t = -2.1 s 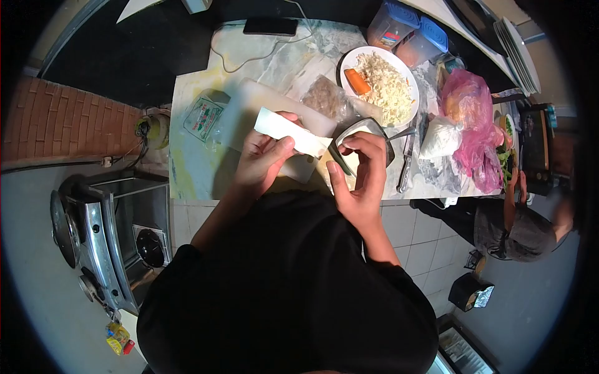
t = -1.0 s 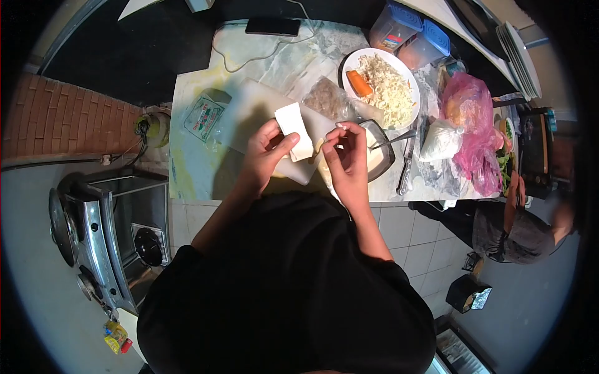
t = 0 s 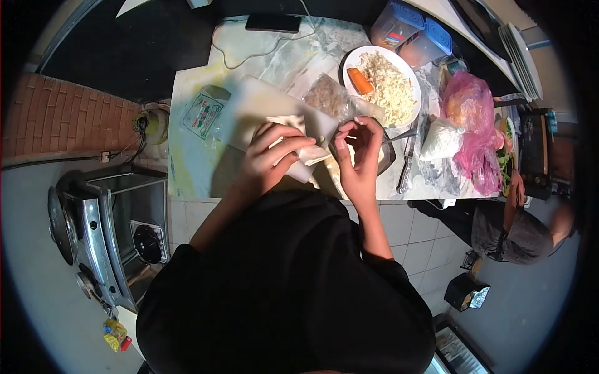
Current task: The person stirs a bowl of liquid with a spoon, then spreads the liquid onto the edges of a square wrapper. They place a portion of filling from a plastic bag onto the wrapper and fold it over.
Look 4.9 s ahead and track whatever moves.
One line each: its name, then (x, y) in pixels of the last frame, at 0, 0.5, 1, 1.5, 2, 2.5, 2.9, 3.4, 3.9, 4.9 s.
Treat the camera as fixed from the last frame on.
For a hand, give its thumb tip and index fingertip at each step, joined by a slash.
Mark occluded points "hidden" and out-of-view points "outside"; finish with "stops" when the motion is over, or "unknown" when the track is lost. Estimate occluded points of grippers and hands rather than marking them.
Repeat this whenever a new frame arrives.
folded white wrapper roll: (303, 152) (303, 150) (298, 135) (294, 133) (273, 120) (259, 100) stops
left hand: (296, 156)/(310, 139) (305, 160)/(310, 144) (293, 140)/(296, 123) (290, 137)/(294, 123) (270, 121)/(270, 112) (260, 100)/(253, 91) (263, 129)/(255, 110) (278, 158)/(278, 142) (319, 183)/(316, 171) (264, 157)/(254, 146)
right hand: (335, 140)/(354, 118) (321, 152)/(339, 123) (308, 152)/(326, 122) (313, 152)/(330, 123) (309, 152)/(326, 124) (330, 143)/(340, 124) (391, 160)/(396, 150) (423, 176)/(408, 162) (406, 177)/(399, 166) (336, 176)/(337, 158)

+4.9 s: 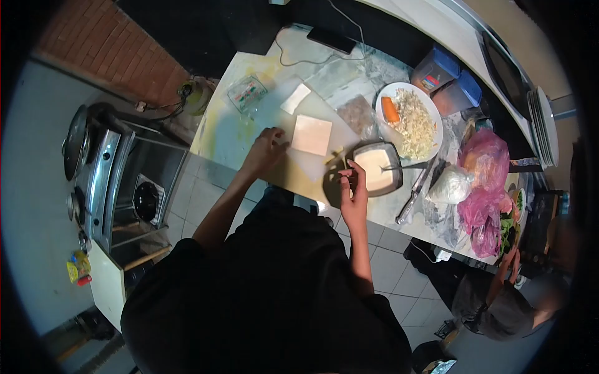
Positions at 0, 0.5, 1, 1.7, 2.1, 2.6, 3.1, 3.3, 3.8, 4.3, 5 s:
clear plastic bag of brown filling: (360, 118) (360, 118) (360, 118) (360, 118) (360, 118) (360, 118) (360, 118) (360, 118) (361, 118) (362, 110) (376, 109)
left hand: (286, 143)/(281, 131) (302, 136)/(302, 118) (300, 127)/(300, 114) (297, 121)/(292, 121) (296, 127)/(289, 128) (296, 127)/(289, 127) (296, 127)/(290, 127) (296, 128)/(289, 127) (299, 123)/(292, 116) (300, 125)/(295, 117) (342, 87)/(370, 100)
right hand: (344, 177)/(349, 162) (370, 155)/(375, 143) (349, 142)/(350, 131) (332, 141)/(332, 126) (316, 142)/(329, 124) (315, 159)/(324, 143) (316, 134)/(326, 123) (323, 142)/(330, 133) (393, 140)/(402, 140) (382, 113)/(384, 114) (423, 91)/(406, 77)

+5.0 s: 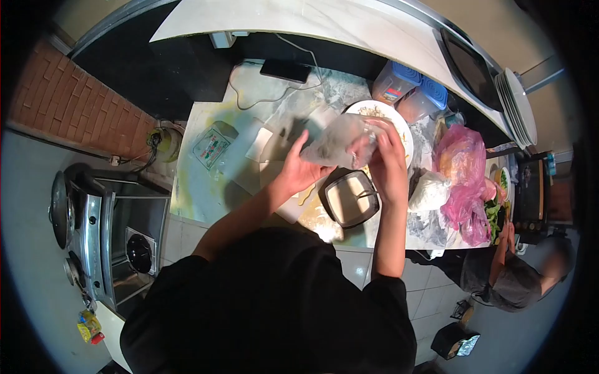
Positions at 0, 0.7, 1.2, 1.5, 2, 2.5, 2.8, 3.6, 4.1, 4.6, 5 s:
clear plastic bag of brown filling: (339, 143) (302, 149) (300, 153) (298, 154) (297, 154) (294, 153) (289, 148) (305, 143) (319, 136) stops
portion of brown filling: hidden hidden hidden hidden hidden hidden hidden (335, 162) (363, 158) (311, 180) (283, 180)
left hand: (301, 130)/(331, 137) (290, 148)/(292, 124) (292, 159)/(298, 131) (292, 161)/(298, 136) (296, 162)/(293, 134) (292, 170)/(286, 133) (289, 161)/(284, 125) (297, 147)/(293, 127) (300, 140)/(289, 129) (260, 176)/(256, 166) (262, 178)/(256, 168)
right hand: (382, 135)/(363, 120) (333, 172)/(326, 146) (325, 174)/(309, 143) (305, 171)/(302, 150) (315, 176)/(306, 154) (310, 171)/(303, 153) (308, 165)/(304, 149) (334, 166)/(330, 159) (373, 147)/(361, 145) (303, 179)/(303, 176) (282, 183)/(285, 173)

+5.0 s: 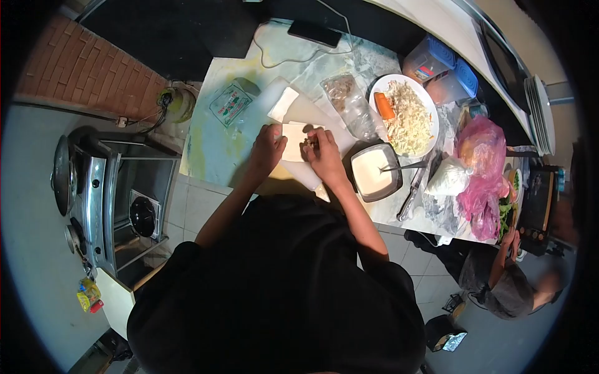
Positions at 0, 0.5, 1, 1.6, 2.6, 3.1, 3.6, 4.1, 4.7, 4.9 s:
flat square wrapper: (299, 142) (299, 142) (299, 142) (299, 142) (299, 142) (304, 142) (303, 143) (308, 146) (311, 140) (313, 127)
portion of brown filling: (309, 143) (302, 139) (303, 139) (302, 139) (304, 140) (304, 142) (304, 144) (308, 146) (312, 139) (314, 126)
left hand: (285, 140)/(279, 128) (290, 134)/(284, 130) (289, 137)/(284, 131) (289, 138)/(284, 133) (289, 138)/(284, 133) (287, 139)/(286, 131) (287, 136)/(284, 131) (292, 141)/(291, 133) (294, 125)/(306, 130) (283, 112)/(309, 117)
right hand: (307, 147)/(311, 136) (298, 146)/(300, 133) (307, 150)/(305, 140) (308, 153)/(299, 138) (311, 148)/(308, 137) (322, 140)/(321, 126) (319, 134)/(321, 127) (317, 143)/(320, 123) (322, 138)/(324, 123) (329, 128)/(332, 113)

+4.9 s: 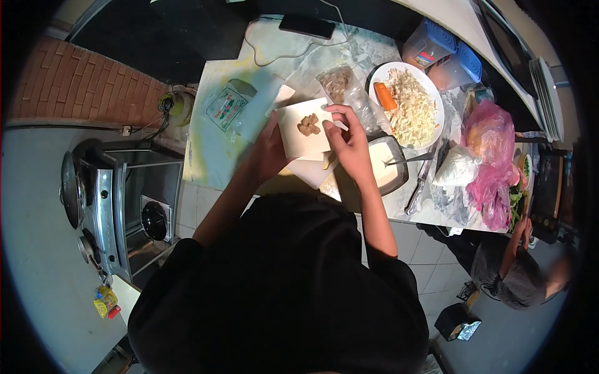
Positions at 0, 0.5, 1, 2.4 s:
left hand: (275, 114)/(304, 116) (266, 108)/(308, 106) (269, 111)/(311, 107) (265, 116)/(317, 104)
right hand: (325, 126)/(327, 111) (320, 140)/(324, 114) (324, 143)/(313, 124) (316, 159)/(324, 126)

